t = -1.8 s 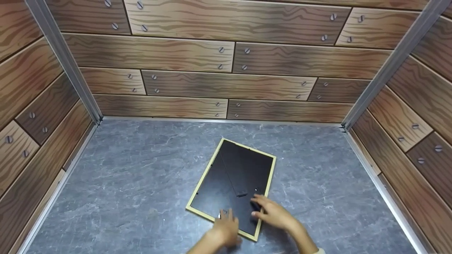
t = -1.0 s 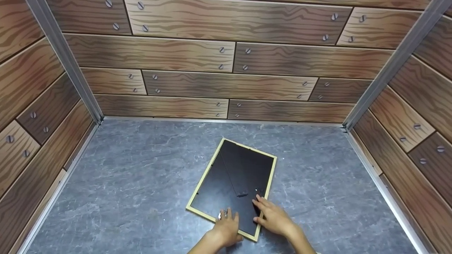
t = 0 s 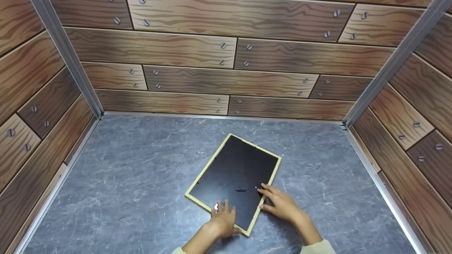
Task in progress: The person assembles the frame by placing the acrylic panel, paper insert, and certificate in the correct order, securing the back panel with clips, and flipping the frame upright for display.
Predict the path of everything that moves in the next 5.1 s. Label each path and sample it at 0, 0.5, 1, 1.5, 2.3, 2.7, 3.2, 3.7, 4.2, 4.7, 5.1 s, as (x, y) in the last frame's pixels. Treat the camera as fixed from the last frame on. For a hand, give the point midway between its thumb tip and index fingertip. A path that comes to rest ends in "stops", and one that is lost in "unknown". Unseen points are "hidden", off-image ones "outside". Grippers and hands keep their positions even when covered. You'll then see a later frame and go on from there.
left hand: (243, 219) (234, 208) (229, 203) (219, 204) stops
right hand: (264, 199) (256, 209) (248, 211) (229, 207) (227, 204) (227, 202) (227, 198) (229, 200) (270, 191) (286, 195) (286, 196)

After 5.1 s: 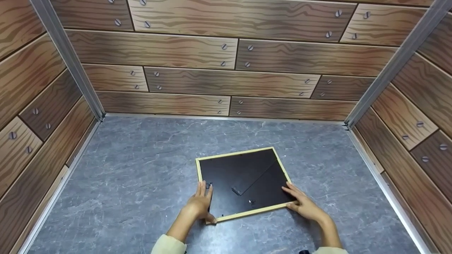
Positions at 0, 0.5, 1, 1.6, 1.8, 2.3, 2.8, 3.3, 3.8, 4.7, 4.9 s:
right hand: (289, 198) (287, 196) (287, 194) (290, 187) (290, 188) (290, 200) (285, 214) (288, 194) (287, 197) (277, 210) (275, 212)

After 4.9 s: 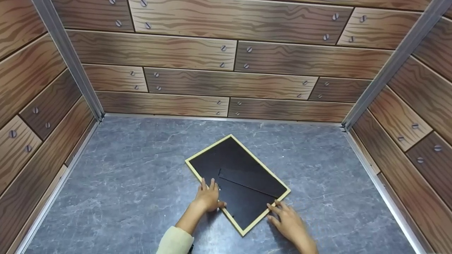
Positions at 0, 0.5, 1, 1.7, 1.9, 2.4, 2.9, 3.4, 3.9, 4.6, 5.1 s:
left hand: (228, 195) (227, 190) (227, 189) (230, 212) (230, 212) (230, 212) (230, 212) (230, 212) (230, 212) (227, 205) (225, 192)
right hand: (272, 212) (262, 219) (255, 222) (254, 207) (254, 206) (253, 205) (252, 204) (252, 199) (252, 199) (249, 206) (238, 215)

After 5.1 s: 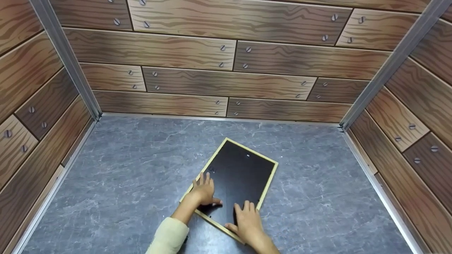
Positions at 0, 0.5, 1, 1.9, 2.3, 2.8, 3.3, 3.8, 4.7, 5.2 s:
yellow wooden picture frame: (232, 186) (232, 186) (232, 184) (235, 179) (235, 178) (240, 172) (242, 165) (244, 153) (245, 154) (248, 162)
left hand: (224, 193) (226, 209) (223, 209) (218, 197) (216, 183) (203, 177) (204, 168) (204, 156) (204, 153) (202, 159)
right hand: (237, 215) (245, 206) (247, 199) (247, 188) (247, 188) (252, 186) (255, 183) (257, 183) (254, 192) (247, 200)

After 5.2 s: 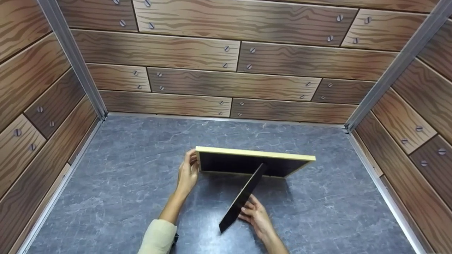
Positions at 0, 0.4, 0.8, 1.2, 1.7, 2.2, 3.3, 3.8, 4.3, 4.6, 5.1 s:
yellow wooden picture frame: (251, 163) (252, 165) (252, 165) (252, 165) (251, 164) (248, 162) (246, 159) (244, 163) stops
left hand: (205, 159) (206, 162) (210, 180) (236, 214) (232, 213) (218, 198) (207, 181) (207, 173) (276, 197) (274, 200) (257, 196)
right hand: (250, 201) (247, 203) (267, 195) (316, 165) (310, 169) (303, 181) (288, 195) (278, 208) (276, 208) (272, 210) (261, 213)

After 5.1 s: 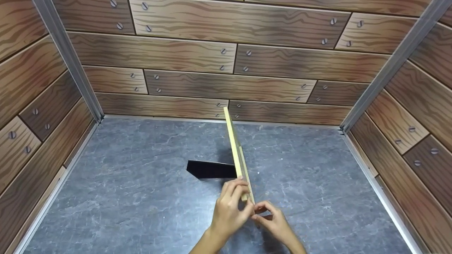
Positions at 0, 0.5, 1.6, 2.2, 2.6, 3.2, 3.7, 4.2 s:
yellow wooden picture frame: (239, 162) (239, 162) (240, 163) (241, 168) (241, 169) (244, 168) (249, 167) (251, 168)
left hand: (254, 196) (240, 194) (236, 196) (227, 188) (226, 187) (218, 169) (217, 164) (217, 161)
right hand: (259, 214) (247, 214) (243, 216) (245, 201) (242, 151) (245, 146) (285, 131) (293, 150)

